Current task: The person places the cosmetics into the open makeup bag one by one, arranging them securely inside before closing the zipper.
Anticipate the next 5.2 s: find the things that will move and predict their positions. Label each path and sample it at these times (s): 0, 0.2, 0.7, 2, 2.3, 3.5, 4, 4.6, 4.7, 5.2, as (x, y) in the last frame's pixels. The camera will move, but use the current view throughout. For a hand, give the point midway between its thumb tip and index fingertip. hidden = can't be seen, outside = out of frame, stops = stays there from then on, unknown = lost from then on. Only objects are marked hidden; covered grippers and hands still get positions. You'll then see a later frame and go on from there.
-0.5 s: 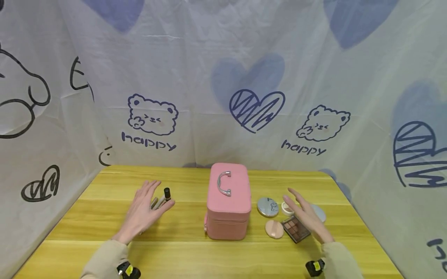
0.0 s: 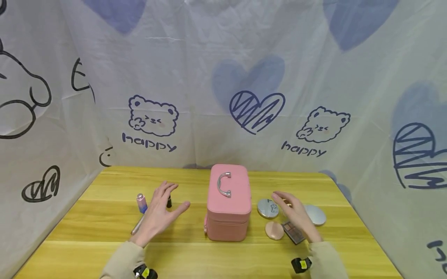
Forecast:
left hand: (184, 190) (191, 193) (202, 195) (213, 200) (213, 201) (216, 190) (214, 190) (209, 197) stops
right hand: (269, 191) (262, 193) (251, 194) (244, 195) (244, 196) (232, 201) (231, 201) (238, 196) (239, 195) (246, 190)

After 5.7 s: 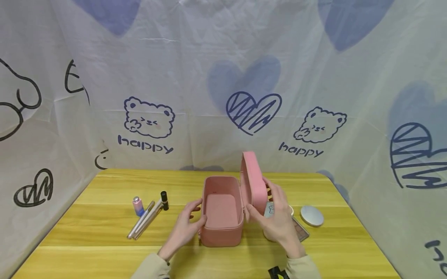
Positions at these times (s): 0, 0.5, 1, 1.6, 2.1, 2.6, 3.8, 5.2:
pink makeup case with hinged lid: (232, 205) (236, 205) (238, 206) (240, 207) stops
rose-gold makeup pencil: (149, 222) (149, 222) (149, 222) (149, 222) (149, 222) (149, 222) (149, 222) (158, 214)
left hand: (205, 204) (205, 205) (205, 206) (204, 206) (204, 206) (202, 204) (156, 218) (155, 217)
right hand: (252, 189) (263, 187) (269, 187) (273, 188) stops

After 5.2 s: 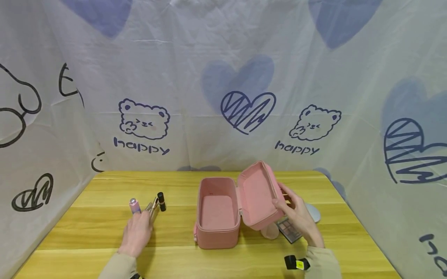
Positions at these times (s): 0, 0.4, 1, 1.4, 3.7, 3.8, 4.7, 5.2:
rose-gold makeup pencil: (151, 215) (152, 207) (171, 200) (188, 187) hidden hidden (231, 210) (230, 211)
left hand: (152, 218) (153, 209) (172, 196) (189, 183) unknown

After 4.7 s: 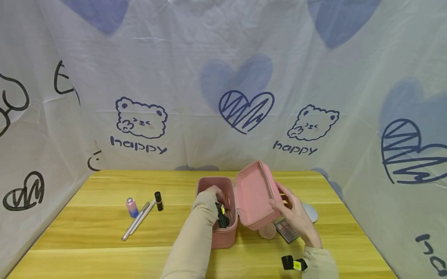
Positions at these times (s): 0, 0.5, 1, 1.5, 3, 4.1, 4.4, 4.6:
white makeup pencil: (143, 218) (143, 218) (143, 218) (143, 218) (143, 218) (150, 211) (149, 211) (147, 209)
left hand: (226, 202) (224, 194) (217, 180) (172, 177) (149, 208) stops

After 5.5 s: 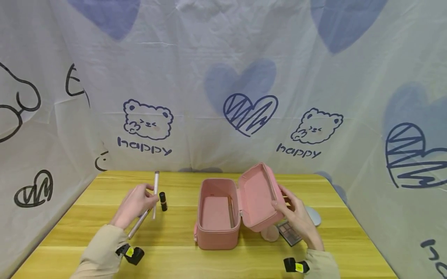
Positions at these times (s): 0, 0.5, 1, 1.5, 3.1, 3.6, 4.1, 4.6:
white makeup pencil: (156, 195) (180, 184) (202, 186) (215, 189) (227, 210) (228, 213) stops
left hand: (158, 191) (182, 181) (203, 182) (216, 183) (223, 203) stops

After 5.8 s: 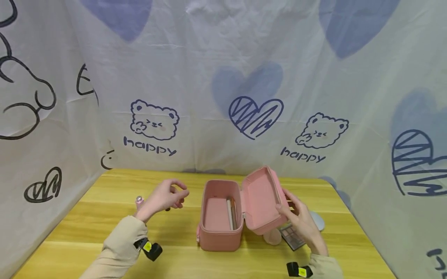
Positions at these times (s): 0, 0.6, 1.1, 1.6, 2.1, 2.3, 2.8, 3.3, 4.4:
silver makeup pencil: (145, 218) (145, 218) (145, 218) (145, 218) (147, 215) (148, 215) (148, 215) (152, 207) (170, 187)
left hand: (189, 188) (150, 208) (147, 210) (148, 211) (148, 211) (148, 211) (148, 211) (155, 206) (171, 182)

